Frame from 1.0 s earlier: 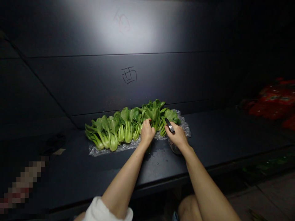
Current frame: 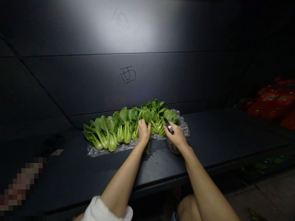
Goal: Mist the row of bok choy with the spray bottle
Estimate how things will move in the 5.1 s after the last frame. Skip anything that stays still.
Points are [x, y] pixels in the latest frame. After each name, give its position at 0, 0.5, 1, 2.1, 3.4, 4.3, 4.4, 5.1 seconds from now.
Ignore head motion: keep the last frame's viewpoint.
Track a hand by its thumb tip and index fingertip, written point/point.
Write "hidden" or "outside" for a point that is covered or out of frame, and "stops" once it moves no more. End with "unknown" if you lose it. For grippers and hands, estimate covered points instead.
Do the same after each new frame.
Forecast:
clear spray bottle with black nozzle: [173, 138] [172, 137] [172, 138] [170, 139] [161, 140] [154, 141] [153, 141] [151, 141]
left hand: [149, 124]/[146, 118] [148, 124]/[143, 113] [144, 124]/[145, 120] [127, 135]/[129, 129] [124, 138]/[127, 132] [124, 140]/[126, 134] [123, 140]/[126, 134] [121, 141]/[123, 135]
right hand: [165, 127]/[165, 127] [165, 127]/[164, 128] [164, 127]/[164, 128] [162, 127]/[162, 128] [154, 129]/[155, 130] [145, 132]/[146, 132] [145, 132]/[145, 132] [142, 131]/[143, 132]

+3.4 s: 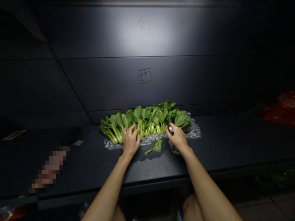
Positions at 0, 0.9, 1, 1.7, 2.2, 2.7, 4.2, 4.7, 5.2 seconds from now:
clear spray bottle with black nozzle: [174, 139] [166, 140] [166, 140] [163, 139] [162, 140] [161, 141] [157, 140] [152, 139] [152, 139]
left hand: [138, 135]/[140, 130] [137, 137]/[140, 131] [137, 137]/[139, 131] [135, 137]/[137, 132] [134, 137]/[136, 132] [134, 137]/[136, 131] [129, 137]/[129, 131] [131, 137]/[129, 131] [135, 134]/[132, 134]
right hand: [167, 128]/[167, 129] [158, 130]/[159, 131] [158, 130]/[158, 130] [155, 129]/[156, 130] [153, 131]/[154, 132] [151, 132]/[152, 132] [147, 131]/[147, 130] [143, 133]/[144, 131] [142, 132]/[143, 131]

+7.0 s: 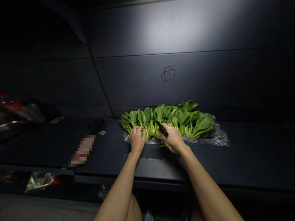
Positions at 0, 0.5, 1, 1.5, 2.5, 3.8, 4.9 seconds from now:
clear spray bottle with black nozzle: [170, 139] [169, 138] [168, 138] [167, 139] [163, 140] [160, 142] [174, 139]
left hand: [144, 130]/[144, 128] [146, 132]/[144, 129] [146, 141]/[146, 129] [146, 139]/[143, 126] [136, 132]/[134, 125] [132, 134]/[131, 127] [142, 132]/[142, 125]
right hand: [159, 130]/[160, 130] [160, 128]/[161, 128] [158, 130]/[159, 129] [156, 132]/[156, 132] [152, 133]/[152, 131] [149, 137]/[149, 133] [166, 129]/[166, 128]

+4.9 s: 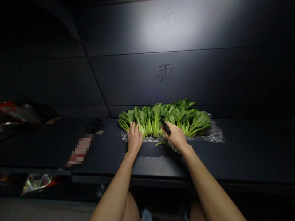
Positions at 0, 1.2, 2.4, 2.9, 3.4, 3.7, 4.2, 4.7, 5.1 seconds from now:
clear spray bottle with black nozzle: [171, 137] [180, 136] [190, 138] [192, 137] [193, 138] [193, 137] [195, 138] [192, 136] [197, 138]
loose bok choy leaf: [163, 144] [163, 144] [163, 144] [163, 144] [172, 143] [172, 142] [170, 133] stops
left hand: [140, 131]/[139, 124] [150, 133]/[150, 124] [151, 133]/[151, 124] [164, 142]/[164, 138] [165, 142]/[164, 142] [166, 141]/[166, 142] [164, 133]/[165, 132] [162, 135]/[164, 129] [160, 134]/[163, 129]
right hand: [163, 128]/[164, 126] [171, 125]/[171, 125] [182, 125]/[183, 126] [185, 125]/[186, 126] [185, 125]/[186, 126] [186, 125]/[186, 127] [188, 125]/[188, 127] [184, 123]/[185, 124] [189, 125]/[190, 126]

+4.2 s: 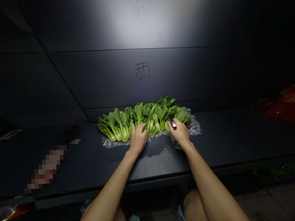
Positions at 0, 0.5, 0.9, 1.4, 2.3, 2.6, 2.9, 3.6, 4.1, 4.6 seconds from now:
clear spray bottle with black nozzle: [177, 134] [173, 132] [178, 134] [185, 136] [185, 136] [180, 137] [179, 137] [173, 134] [168, 136] [163, 136]
left hand: [147, 133]/[149, 132] [145, 135]/[147, 128] [144, 135]/[146, 129] [143, 135]/[145, 129] [142, 135]/[144, 129] [141, 135]/[143, 129] [141, 135]/[143, 129] [140, 134]/[141, 128] [135, 134]/[136, 126] [133, 133]/[132, 126]
right hand: [169, 122]/[170, 124] [165, 121]/[166, 121] [170, 122]/[172, 123] [177, 123]/[178, 125] [177, 124]/[180, 124] [171, 125]/[174, 125] [170, 125]/[173, 124] [166, 122]/[168, 124] [160, 124]/[161, 125] [154, 125]/[156, 126]

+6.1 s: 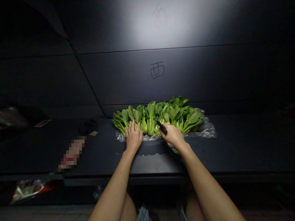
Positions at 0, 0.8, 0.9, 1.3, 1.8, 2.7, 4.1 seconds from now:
clear spray bottle with black nozzle: [170, 138] [165, 139] [165, 139] [165, 139] [163, 139] [159, 139] [150, 140]
right hand: [160, 130]/[161, 129] [155, 131]/[157, 130] [155, 131]/[157, 130] [154, 131]/[157, 130] [155, 132]/[155, 128] [149, 132]/[150, 131] [140, 134]/[142, 132]

